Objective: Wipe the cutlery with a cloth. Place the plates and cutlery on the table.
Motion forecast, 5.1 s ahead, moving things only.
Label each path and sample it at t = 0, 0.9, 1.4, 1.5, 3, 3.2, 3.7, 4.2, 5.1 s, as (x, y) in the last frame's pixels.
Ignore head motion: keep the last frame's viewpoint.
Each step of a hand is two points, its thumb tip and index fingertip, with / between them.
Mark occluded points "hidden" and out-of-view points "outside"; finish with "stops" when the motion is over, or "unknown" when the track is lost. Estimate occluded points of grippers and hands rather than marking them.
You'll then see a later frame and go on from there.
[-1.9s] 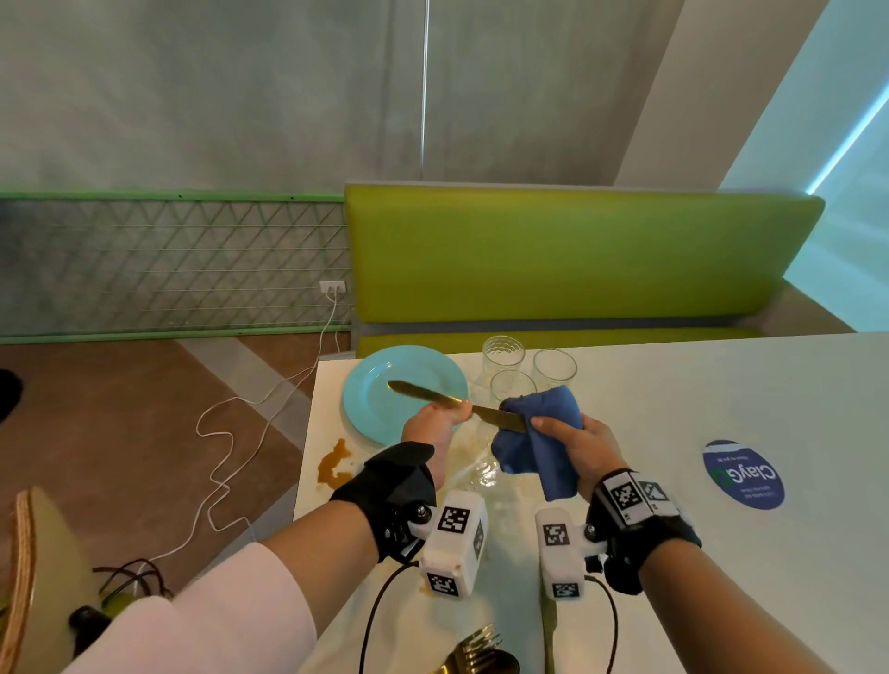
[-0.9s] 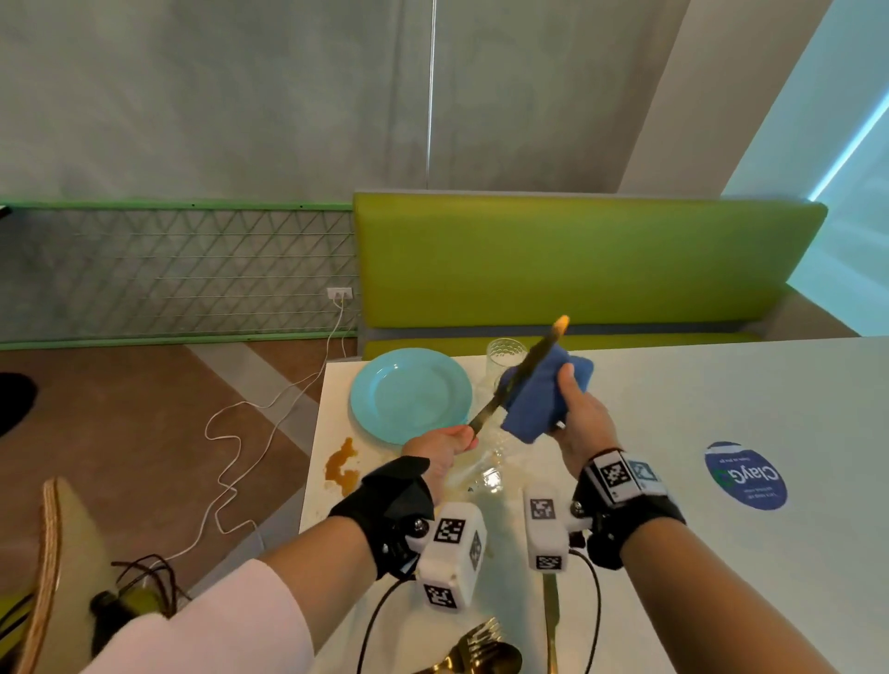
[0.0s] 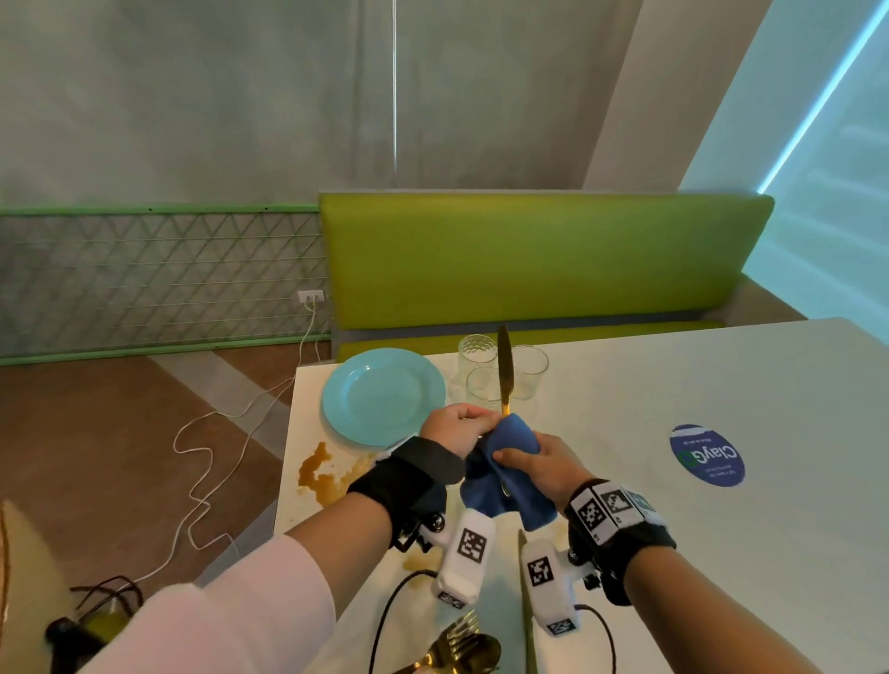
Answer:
blue cloth: (503, 472) (700, 565) (702, 577) (701, 575) (404, 522) (365, 570) (344, 622) stops
gold knife: (506, 396) (529, 508) (540, 564) (540, 563) outside outside outside hidden hidden
right hand: (492, 451)/(500, 451) (681, 540)/(697, 555) (681, 551)/(696, 568) (680, 548)/(695, 565) (424, 519)/(440, 504) (378, 552)/(397, 541) (387, 573)/(399, 537) (394, 458)/(402, 460) (417, 408)/(414, 405)

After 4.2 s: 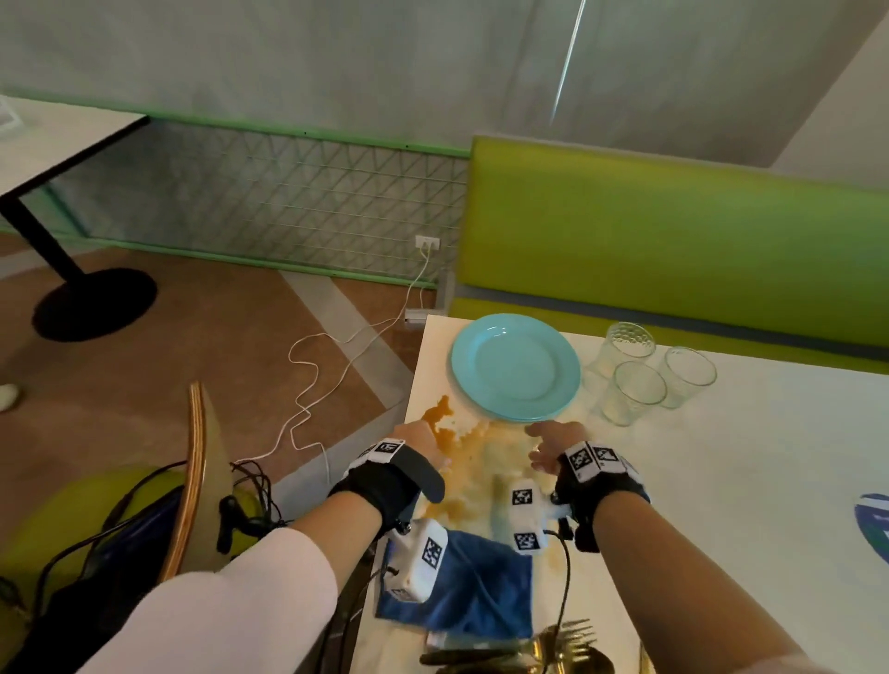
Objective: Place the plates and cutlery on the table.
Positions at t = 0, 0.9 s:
left hand: (449, 471)/(433, 465) (440, 373)/(428, 388)
right hand: (523, 435)/(528, 438) (559, 390)/(558, 386)

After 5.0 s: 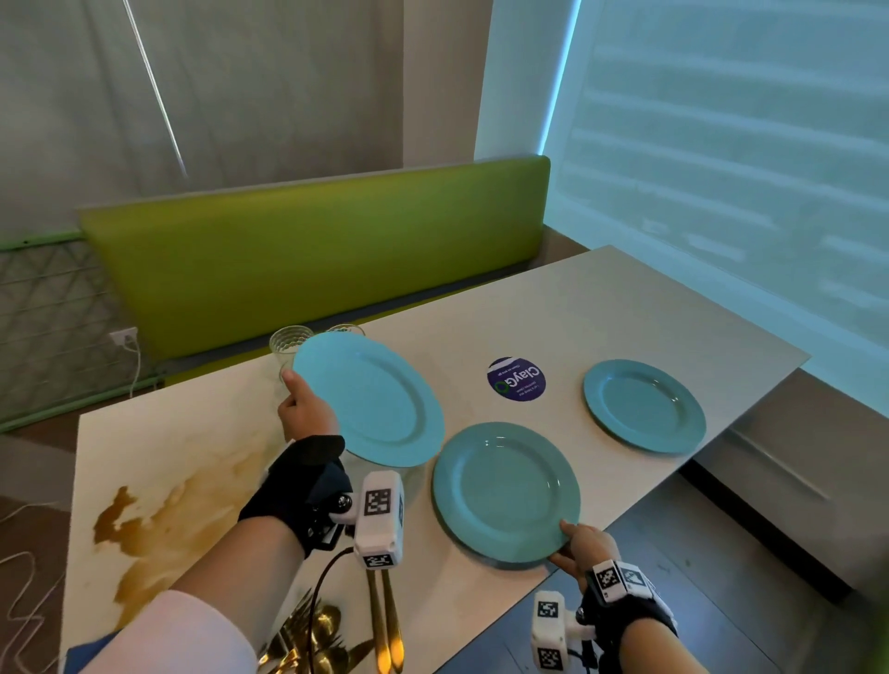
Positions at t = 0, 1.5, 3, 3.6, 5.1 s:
gold knife: (378, 621) (378, 621) (378, 621) (378, 621) (385, 544)
gold knife: (393, 621) (393, 621) (393, 621) (393, 621) (397, 536)
turquoise plate: (367, 397) (479, 320) (462, 335) stops
bunch of gold forks and spoons: (306, 639) (306, 639) (306, 639) (306, 646) (292, 669)
left hand: (285, 368)/(316, 383) (326, 302)/(342, 324) outside/(243, 673) outside/(253, 655) outside
right hand: (561, 521)/(557, 526) (506, 335)/(502, 338) (387, 570)/(380, 566) (399, 600)/(398, 593) (381, 604)/(385, 617)

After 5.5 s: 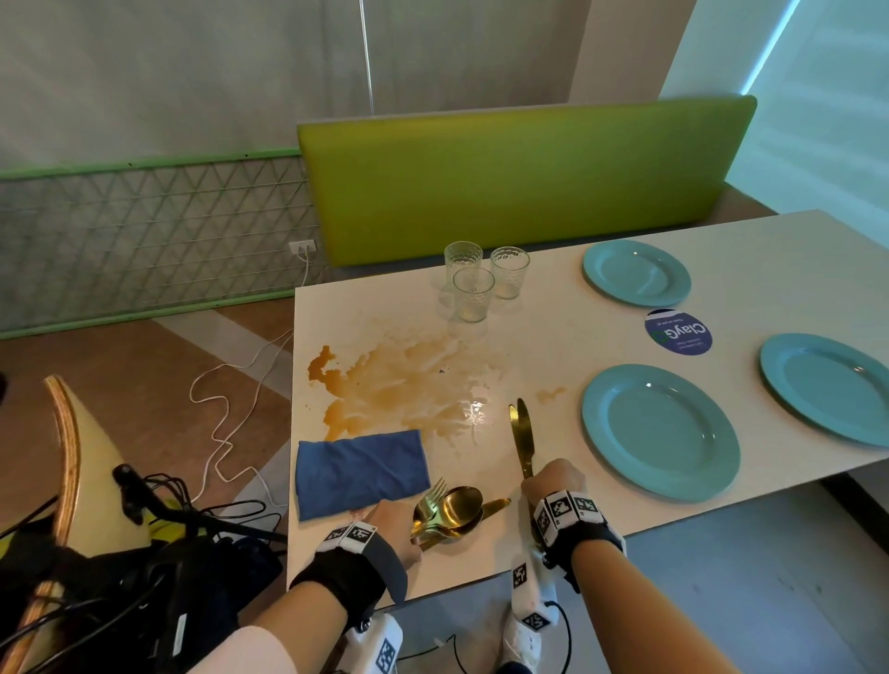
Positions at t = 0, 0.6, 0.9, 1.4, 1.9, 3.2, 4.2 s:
gold knife: (522, 447) (512, 442) (501, 438) (485, 437) (470, 433) (545, 401) (732, 418)
gold knife: (528, 447) (522, 442) (511, 438) (526, 437) (555, 458) (529, 447) (529, 447)
gold knife: (465, 521) (458, 422) (490, 424) (487, 421) (473, 419) (546, 388) (623, 306)
bunch of gold forks and spoons: (440, 514) (440, 436) (469, 431) (461, 424) (448, 420) (519, 388) (593, 316)
left hand: (422, 545)/(414, 533) (459, 457)/(459, 470) (493, 443)/(482, 465) (492, 453)/(478, 457) (476, 444)/(458, 452) (544, 415)/(539, 420) (619, 325)/(606, 341)
right hand: (531, 482)/(535, 493) (506, 455)/(509, 467) (498, 448)/(495, 457) (522, 448)/(524, 450) (559, 478)/(574, 477) (546, 400)/(545, 404) (760, 405)/(755, 410)

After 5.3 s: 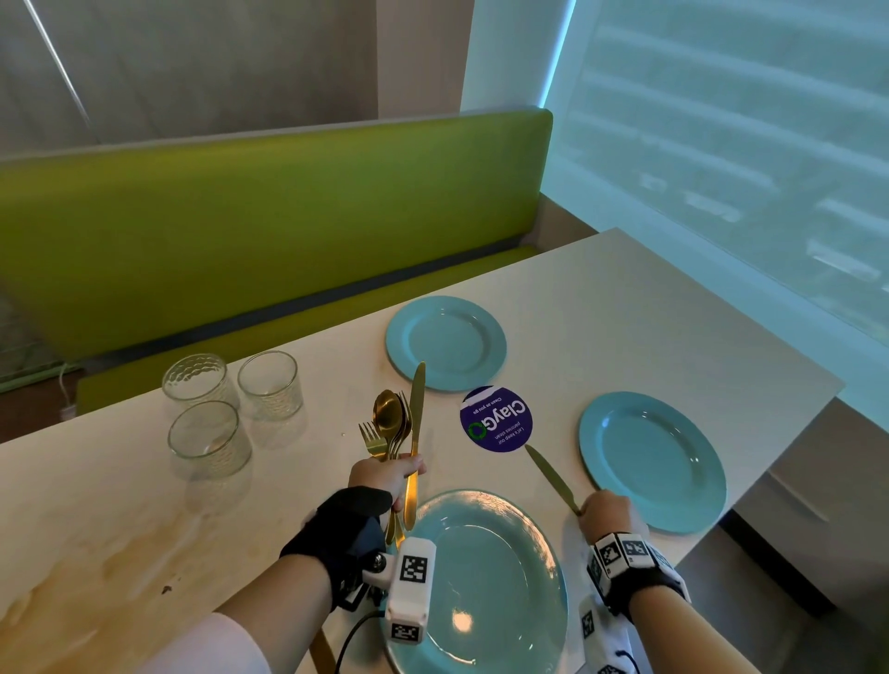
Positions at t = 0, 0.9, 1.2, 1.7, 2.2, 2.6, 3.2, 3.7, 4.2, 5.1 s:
gold knife: (414, 445) (377, 433) (399, 367) (365, 365) (360, 360) (360, 362) (367, 374) stops
bunch of gold forks and spoons: (389, 442) (339, 417) (290, 389) (277, 391) (277, 389) (283, 394) (338, 405) (386, 477) (440, 461) (408, 451)
gold fork: hidden hidden hidden hidden hidden hidden hidden (397, 436) (487, 425) (576, 474)
left hand: (420, 452)/(425, 470) (375, 421)/(369, 443) (311, 406)/(317, 410) (286, 421)/(297, 408) (291, 415)/(295, 410) (299, 415)/(301, 418) (337, 450)/(279, 405) (386, 507)/(363, 472) (433, 511)/(428, 507) (410, 479)/(417, 468)
right hand: (589, 516)/(584, 520) (398, 438)/(390, 432) (390, 364)/(390, 364) (366, 373)/(373, 363) (357, 364)/(367, 362) (334, 342)/(353, 350) (320, 447)/(311, 455) (377, 459)/(385, 480) (464, 437)/(459, 447) (593, 490)/(592, 492)

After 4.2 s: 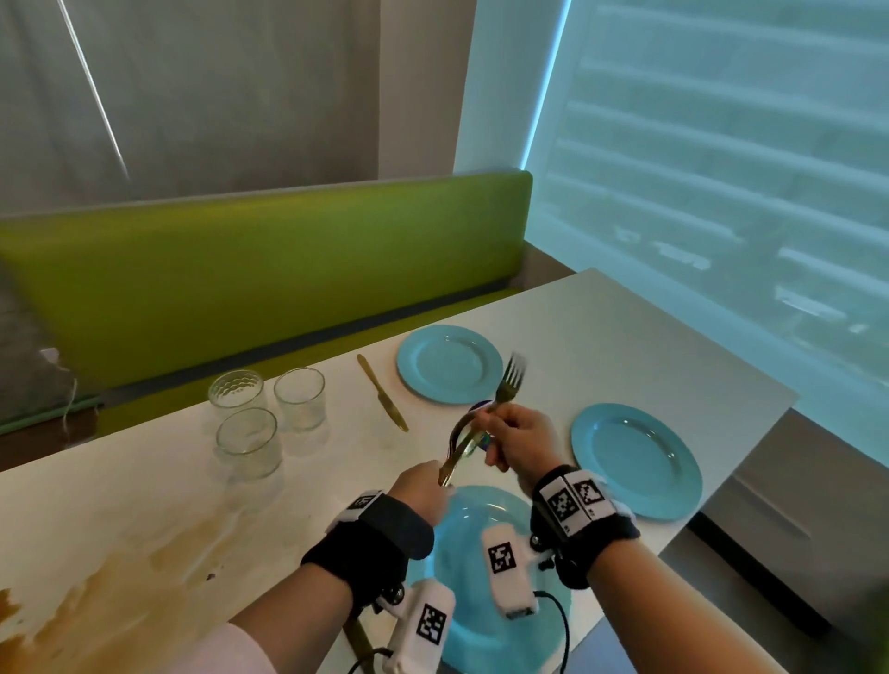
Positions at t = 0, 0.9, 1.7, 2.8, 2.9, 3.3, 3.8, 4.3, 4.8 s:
bunch of gold forks and spoons: (456, 447) (425, 446) (424, 442) (446, 447) (454, 431) (488, 387) (499, 379) (500, 376) (484, 369)
gold fork: (496, 406) (570, 474) (564, 474) (576, 487) stops
gold spoon: hidden hidden hidden (582, 450) (620, 438) (675, 400) (661, 408) (660, 400) (659, 391)
left hand: (452, 488)/(446, 489) (428, 470)/(434, 460) (429, 468)/(435, 458) (458, 471)/(461, 466) (464, 454)/(468, 446) (499, 402)/(497, 396) (508, 394)/(512, 386) (509, 393)/(511, 385) (484, 388)/(485, 387)
right hand: (477, 419)/(475, 424) (586, 486)/(586, 489) (577, 473)/(575, 474) (576, 463)/(576, 463) (617, 452)/(617, 453) (682, 419)/(683, 423) (675, 425)/(672, 429) (627, 376)/(624, 371) (500, 403)/(495, 397)

